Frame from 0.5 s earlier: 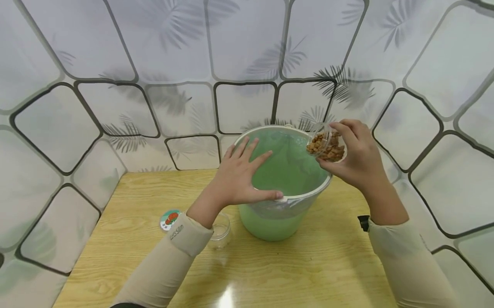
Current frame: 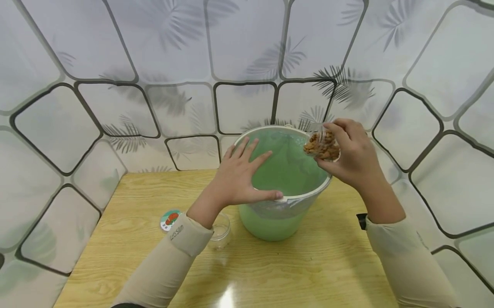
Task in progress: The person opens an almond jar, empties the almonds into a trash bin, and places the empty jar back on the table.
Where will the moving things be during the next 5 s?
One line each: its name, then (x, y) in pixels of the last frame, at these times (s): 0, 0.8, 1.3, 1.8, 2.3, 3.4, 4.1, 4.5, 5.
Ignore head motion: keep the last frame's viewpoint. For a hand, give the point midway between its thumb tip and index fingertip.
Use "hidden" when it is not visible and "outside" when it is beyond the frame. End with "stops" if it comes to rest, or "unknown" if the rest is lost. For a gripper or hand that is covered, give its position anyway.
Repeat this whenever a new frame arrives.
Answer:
clear plastic almond jar: (323, 143) (319, 143) (318, 143) (317, 144) (317, 144) (315, 144) stops

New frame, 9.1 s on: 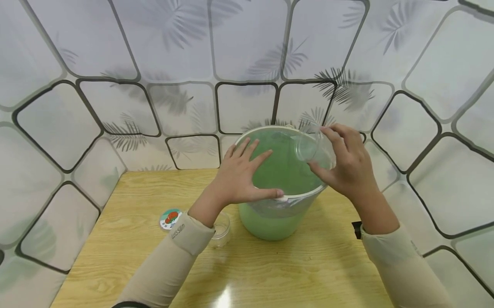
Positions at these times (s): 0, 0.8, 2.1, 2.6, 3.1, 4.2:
clear plastic almond jar: (313, 149) (312, 148) (302, 159) (294, 168) (287, 182) (255, 224)
left hand: (276, 170) (275, 168) (253, 170) (243, 171) (235, 176) (224, 188)
right hand: (316, 145) (314, 144) (302, 154) (293, 165) (285, 180) (256, 221)

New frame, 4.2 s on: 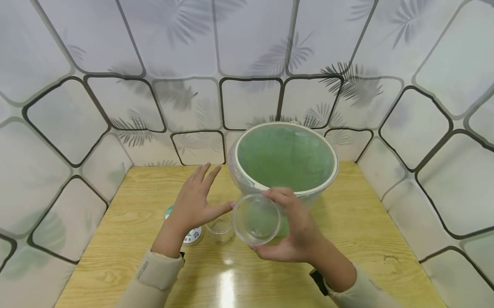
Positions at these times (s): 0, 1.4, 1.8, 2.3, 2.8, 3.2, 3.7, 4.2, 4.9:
clear plastic almond jar: (257, 220) (241, 245) (242, 248) (243, 251) stops
left hand: (227, 184) (221, 195) unknown
right hand: (258, 218) (241, 244) (241, 245) (242, 247) (242, 250) (242, 251) (243, 249) (243, 246) (239, 246)

